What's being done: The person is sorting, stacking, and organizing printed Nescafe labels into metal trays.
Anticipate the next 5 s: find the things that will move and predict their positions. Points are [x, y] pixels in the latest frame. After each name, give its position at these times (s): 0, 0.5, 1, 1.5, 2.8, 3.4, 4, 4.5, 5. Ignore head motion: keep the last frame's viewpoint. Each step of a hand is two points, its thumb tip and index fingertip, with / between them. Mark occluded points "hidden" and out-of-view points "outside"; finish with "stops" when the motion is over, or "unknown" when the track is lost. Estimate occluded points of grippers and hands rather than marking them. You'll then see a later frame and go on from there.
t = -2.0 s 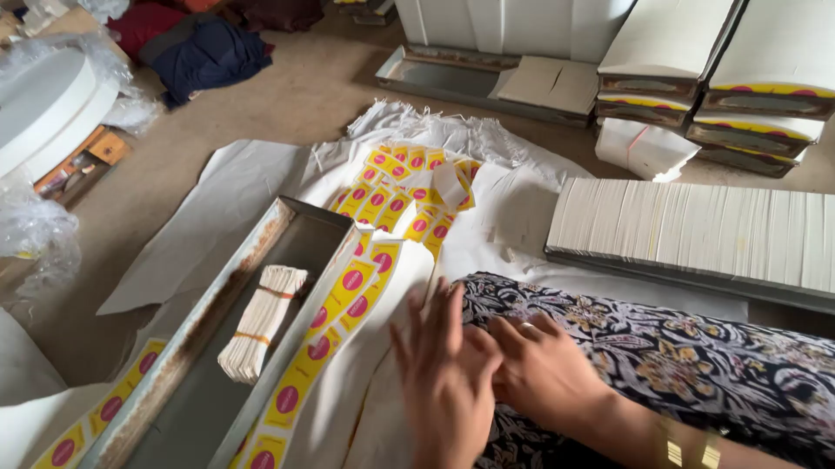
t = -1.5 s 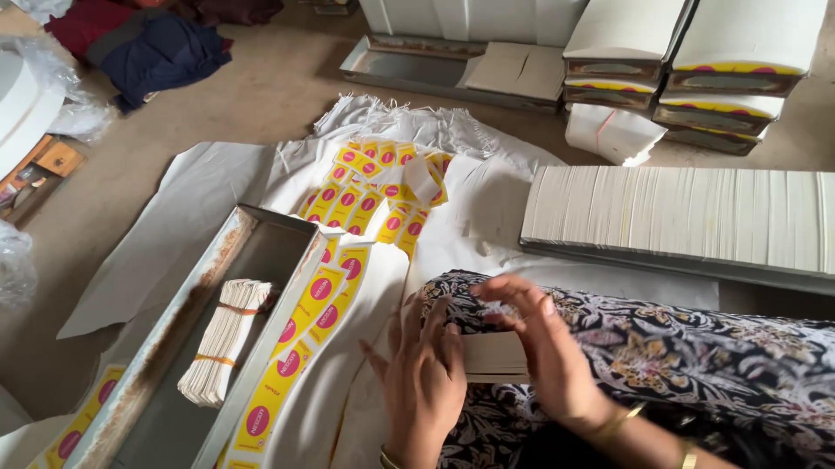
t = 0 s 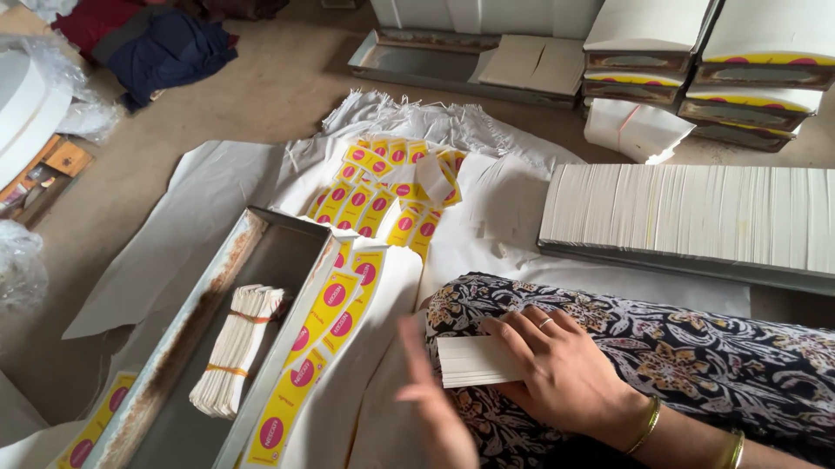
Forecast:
stack of yellow Nescafe labels: [493, 360] [501, 353] [514, 349] [493, 369] outside outside hidden hidden hidden
left hand: [379, 395]/[394, 326] [518, 327]/[472, 275] [487, 307]/[474, 299] [464, 392]/[425, 325] outside outside outside [582, 217]/[582, 205] [360, 203]/[376, 205]
right hand: [500, 388]/[489, 319] [499, 381]/[492, 343] [510, 387]/[512, 317] [500, 395]/[515, 325] outside outside outside unknown

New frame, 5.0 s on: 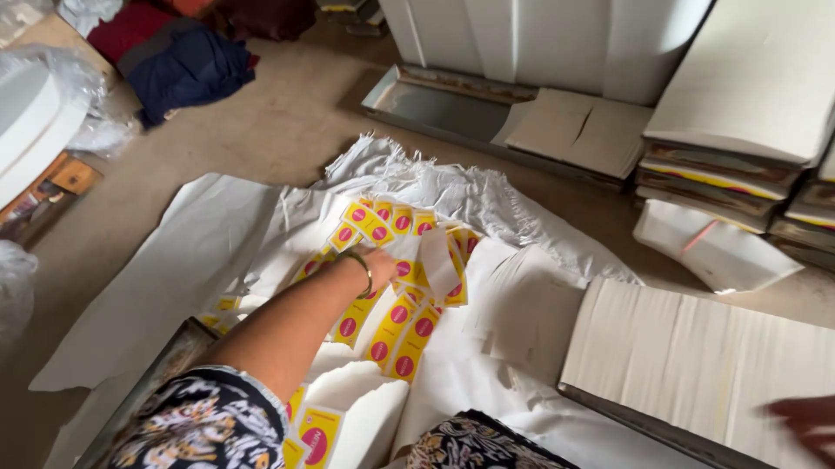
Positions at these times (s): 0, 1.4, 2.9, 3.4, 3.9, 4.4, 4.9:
stack of yellow Nescafe labels: hidden [373, 296] [523, 452] outside outside outside outside
left hand: [372, 282]/[391, 282] [361, 260]/[378, 264] [456, 458]/[450, 362] unknown

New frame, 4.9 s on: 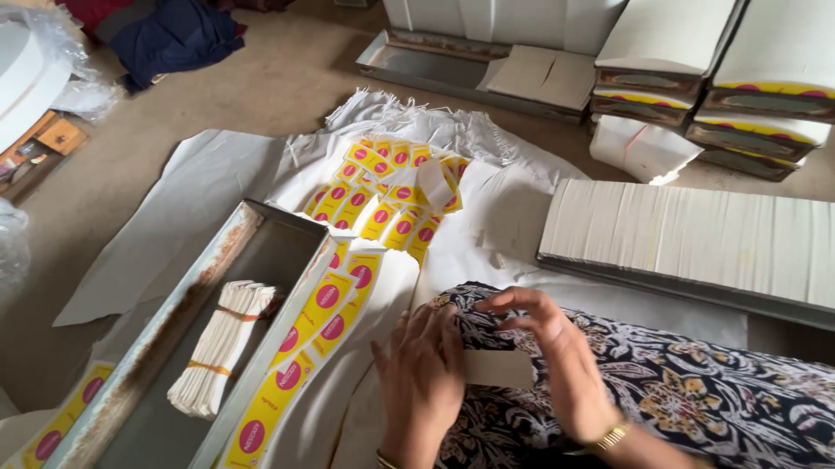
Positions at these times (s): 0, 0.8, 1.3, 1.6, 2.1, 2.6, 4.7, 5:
stack of yellow Nescafe labels: [489, 367] [489, 333] outside outside outside hidden hidden hidden
left hand: [450, 327]/[448, 303] [435, 348]/[463, 307] [832, 267]/outside [766, 317]/[792, 264] outside outside [366, 197]/[367, 196] [358, 206]/[361, 203]
right hand: [528, 342]/[487, 310] [521, 364]/[517, 305] outside outside outside outside unknown

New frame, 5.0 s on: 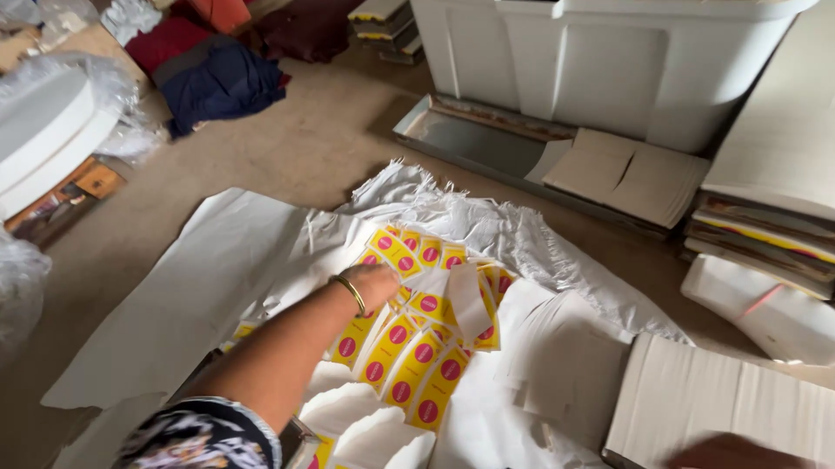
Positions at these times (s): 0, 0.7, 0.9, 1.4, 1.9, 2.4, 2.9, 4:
stack of yellow Nescafe labels: [355, 334] [359, 315] [355, 297] [333, 295] [345, 287] [321, 299] [328, 280] outside
left hand: [383, 302]/[387, 297] [321, 307]/[332, 265] [268, 362]/[273, 318] [265, 350]/[268, 312] [275, 350]/[276, 311] [270, 357]/[276, 318] [287, 371]/[286, 308] outside
right hand: [613, 462]/[592, 427] [346, 322]/[366, 314] [344, 303]/[356, 294] [326, 298]/[335, 280] [332, 300]/[339, 282] [315, 314]/[321, 291] [320, 266]/[329, 248] outside

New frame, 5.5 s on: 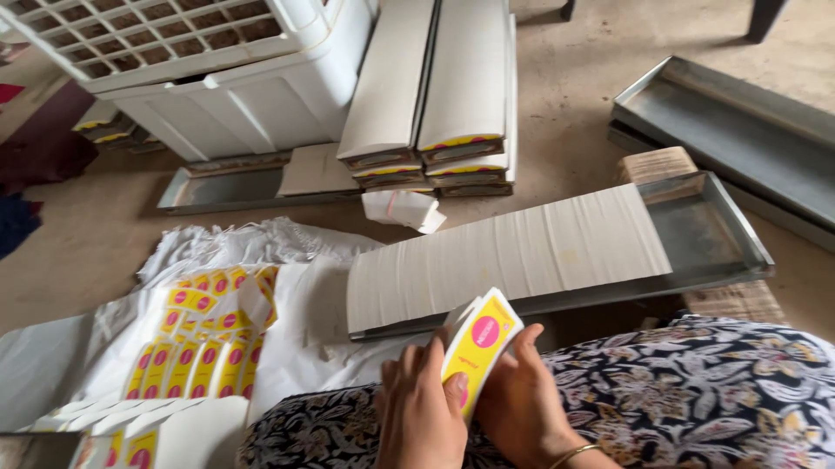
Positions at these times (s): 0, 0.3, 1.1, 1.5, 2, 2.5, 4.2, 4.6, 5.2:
stack of yellow Nescafe labels: [475, 354] [447, 373] outside outside outside outside outside [320, 439] [660, 180]
left hand: [462, 375]/[437, 328] [449, 424]/[403, 333] outside outside [277, 458]/[254, 421] outside/[237, 448] outside [295, 426]/[304, 418] [464, 277]/[444, 226]
right hand: [530, 319]/[456, 334] [513, 330]/[432, 335] outside/[260, 453] outside/[275, 453] [315, 414]/[296, 385] outside/[285, 435] outside/[296, 447] [347, 441]/[327, 414] [646, 197]/[687, 181]

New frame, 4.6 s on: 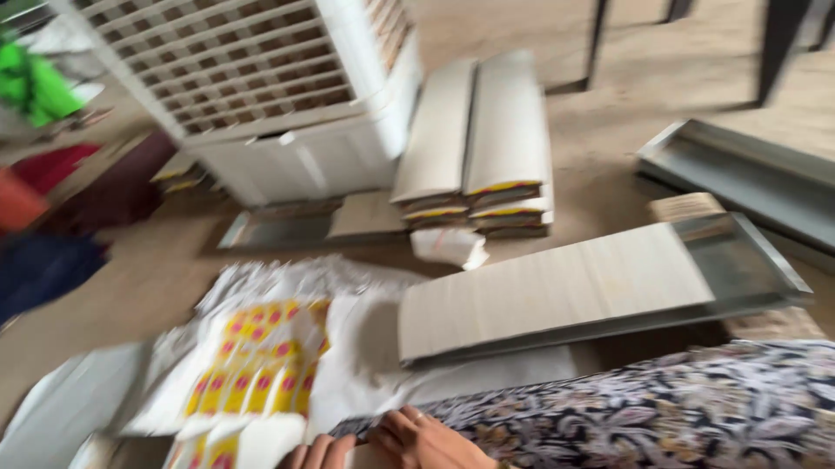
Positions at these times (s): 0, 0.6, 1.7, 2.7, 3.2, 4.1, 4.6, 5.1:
stack of yellow Nescafe labels: [368, 457] [698, 220] [716, 227] hidden hidden hidden hidden hidden
left hand: [336, 447]/[345, 438] [514, 302]/[495, 254] [702, 279]/[660, 228] unknown
right hand: [397, 459]/[378, 430] [685, 235]/[722, 223] [702, 216]/[722, 244] [684, 237]/[666, 243] unknown

